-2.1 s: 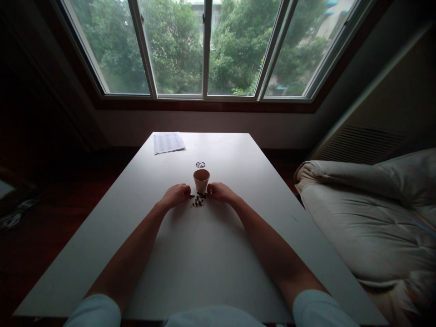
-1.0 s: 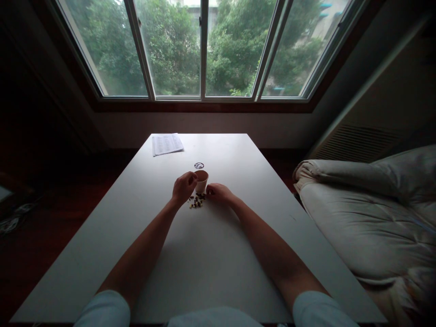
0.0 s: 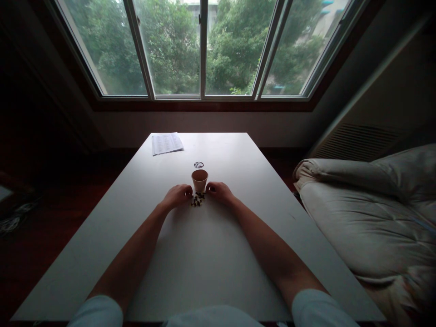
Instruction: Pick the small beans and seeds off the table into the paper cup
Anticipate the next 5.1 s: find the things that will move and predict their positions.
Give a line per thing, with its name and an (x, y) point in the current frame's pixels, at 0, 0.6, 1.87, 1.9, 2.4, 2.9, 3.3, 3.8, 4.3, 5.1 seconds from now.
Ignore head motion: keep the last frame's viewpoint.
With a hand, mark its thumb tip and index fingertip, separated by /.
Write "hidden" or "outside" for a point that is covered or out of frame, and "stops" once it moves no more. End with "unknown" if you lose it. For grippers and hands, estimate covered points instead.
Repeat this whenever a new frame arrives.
small pale seed: hidden (207, 188) (213, 177) (213, 177) (206, 171) (205, 171) hidden hidden hidden hidden
left hand: (190, 196)/(192, 196) (194, 194)/(198, 193) (198, 196)/(199, 195) (198, 196)/(199, 194) (198, 194)/(199, 194) (197, 192)/(198, 192) (197, 191)/(198, 190) (196, 189)/(198, 188) (196, 188)/(197, 187) (197, 194)/(200, 192)
right hand: (208, 192)/(208, 191) (209, 190)/(208, 189) (215, 177)/(215, 177) (215, 176)/(215, 176) (206, 173)/(207, 172) (208, 173)/(206, 171) (207, 184)/(206, 186) (201, 189)/(199, 189) (202, 188)/(198, 187) (212, 177)/(209, 175)

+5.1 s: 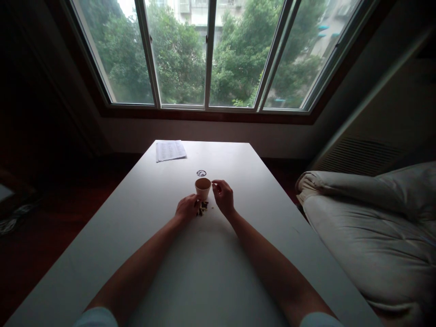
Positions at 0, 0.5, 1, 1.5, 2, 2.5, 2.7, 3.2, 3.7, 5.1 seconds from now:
small bean: hidden hidden (208, 199) (212, 193) (210, 181) hidden hidden hidden hidden hidden
right hand: (215, 186)/(213, 184) (212, 200)/(210, 201) (210, 202)/(209, 202) (214, 193)/(215, 193) (212, 183)/(212, 184) (217, 183)/(215, 183) (216, 192)/(215, 193) (212, 207)/(206, 205) stops

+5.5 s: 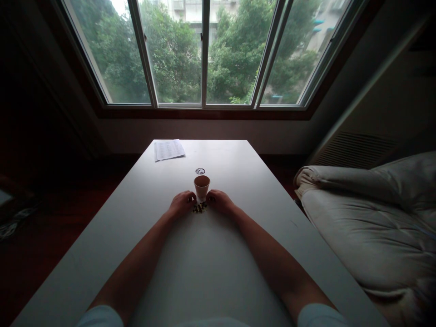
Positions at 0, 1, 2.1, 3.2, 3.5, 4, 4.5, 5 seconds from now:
small bean: (207, 197) (210, 179) hidden hidden hidden hidden hidden hidden
small bean: hidden hidden hidden hidden (205, 196) (203, 188) (206, 183) hidden
right hand: (210, 201)/(208, 201) (211, 180)/(210, 181) (210, 191)/(208, 190) (207, 203)/(204, 201) (206, 200)/(204, 199) (206, 191)/(203, 190) (207, 185)/(206, 185) (211, 188)/(210, 187)

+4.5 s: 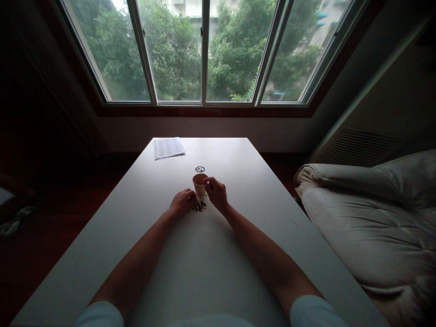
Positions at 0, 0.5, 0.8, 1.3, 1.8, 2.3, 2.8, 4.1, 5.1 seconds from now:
small seed: hidden hidden hidden (201, 191) (203, 186) (207, 178) hidden hidden hidden
small seed: hidden hidden hidden hidden hidden hidden hidden (205, 194) (203, 183)
right hand: (206, 183)/(205, 183) (210, 186)/(209, 185) (204, 194)/(203, 193) (203, 195)/(201, 193) (206, 190)/(205, 188) (208, 180)/(209, 182) (206, 202)/(203, 200) (206, 199)/(202, 199) (204, 185)/(204, 185)

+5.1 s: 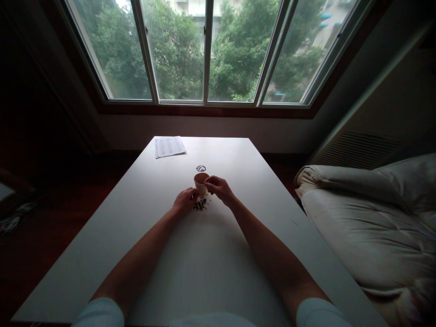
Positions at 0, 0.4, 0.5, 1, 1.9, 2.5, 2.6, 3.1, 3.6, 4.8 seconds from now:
small bean: hidden hidden hidden hidden hidden hidden (191, 198) (191, 195) (193, 180) hidden
left hand: (197, 196)/(200, 195) (198, 196)/(200, 196) (197, 196)/(200, 196) (198, 196)/(200, 195) (195, 194)/(198, 194) (191, 198)/(193, 198) (190, 199)/(193, 198) (189, 197)/(191, 198) (193, 182)/(193, 182) (195, 202)/(197, 202)
right hand: (206, 184)/(205, 184) (208, 178)/(208, 179) (209, 178)/(209, 179) (212, 180)/(212, 181) (209, 200)/(205, 198) (208, 201)/(206, 200) (208, 201)/(205, 199) (208, 200)/(205, 199) (208, 195)/(208, 196) (208, 195)/(208, 196)

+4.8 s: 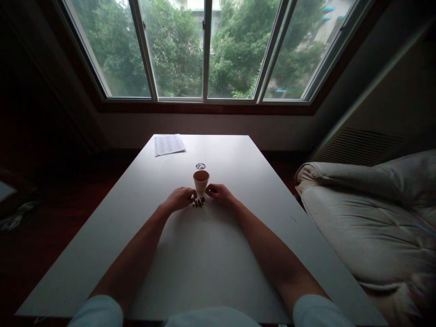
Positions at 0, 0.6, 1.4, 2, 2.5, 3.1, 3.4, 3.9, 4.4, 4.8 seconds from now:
small bean: hidden (195, 198) (198, 185) (195, 178) (196, 179) hidden hidden hidden hidden hidden
left hand: (194, 199)/(197, 199) (193, 200)/(196, 200) (197, 188)/(198, 187) (196, 181)/(197, 181) (196, 183)/(197, 181) (194, 192)/(195, 191) stops

